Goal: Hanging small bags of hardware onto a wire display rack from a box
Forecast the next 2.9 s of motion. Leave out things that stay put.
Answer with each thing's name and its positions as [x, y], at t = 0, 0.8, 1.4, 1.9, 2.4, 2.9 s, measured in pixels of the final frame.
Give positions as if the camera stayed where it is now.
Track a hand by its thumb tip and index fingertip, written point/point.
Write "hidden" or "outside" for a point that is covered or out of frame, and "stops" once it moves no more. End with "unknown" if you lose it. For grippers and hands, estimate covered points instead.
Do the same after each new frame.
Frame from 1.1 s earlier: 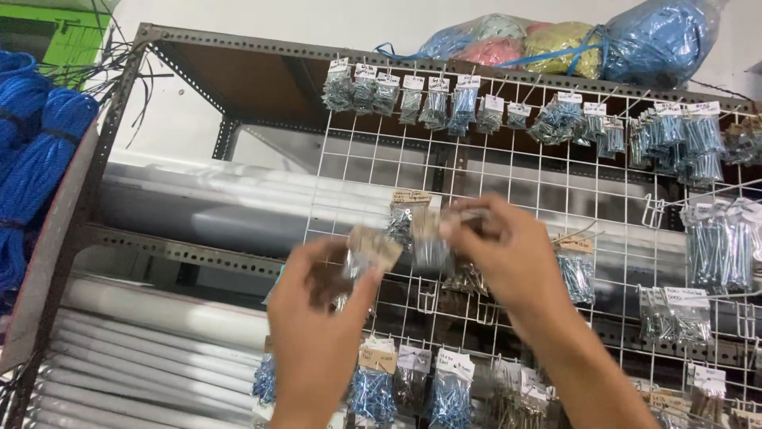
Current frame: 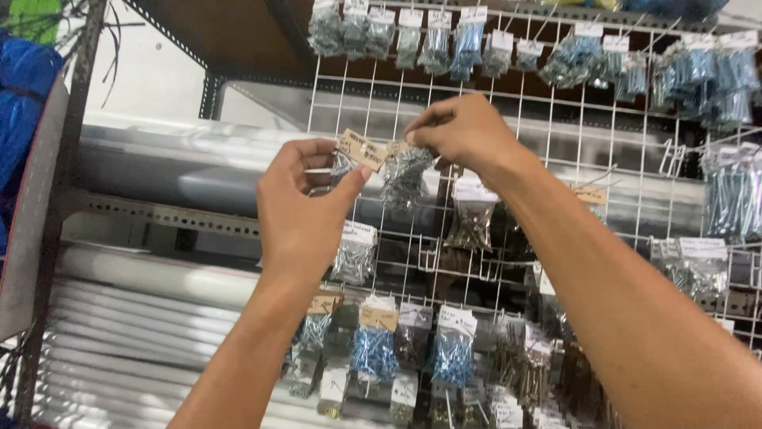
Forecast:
small bag of silver screws with brown cardboard price label: [356, 157] [346, 158] [337, 154] [369, 153] [407, 128] [411, 139]
small clear bag of silver screws: [405, 173] [398, 176] [403, 171] [412, 170] [420, 174] [420, 174]
left hand: [369, 175]/[334, 151] [357, 164]/[332, 150] [347, 161]/[321, 146] [377, 160]/[355, 144] [411, 128]/[398, 110] [418, 140]/[409, 128]
right hand: [411, 144]/[409, 132] [401, 152]/[399, 153] [427, 138]/[407, 134] [414, 137]/[411, 145] [429, 117]/[426, 126] [434, 145]/[433, 149]

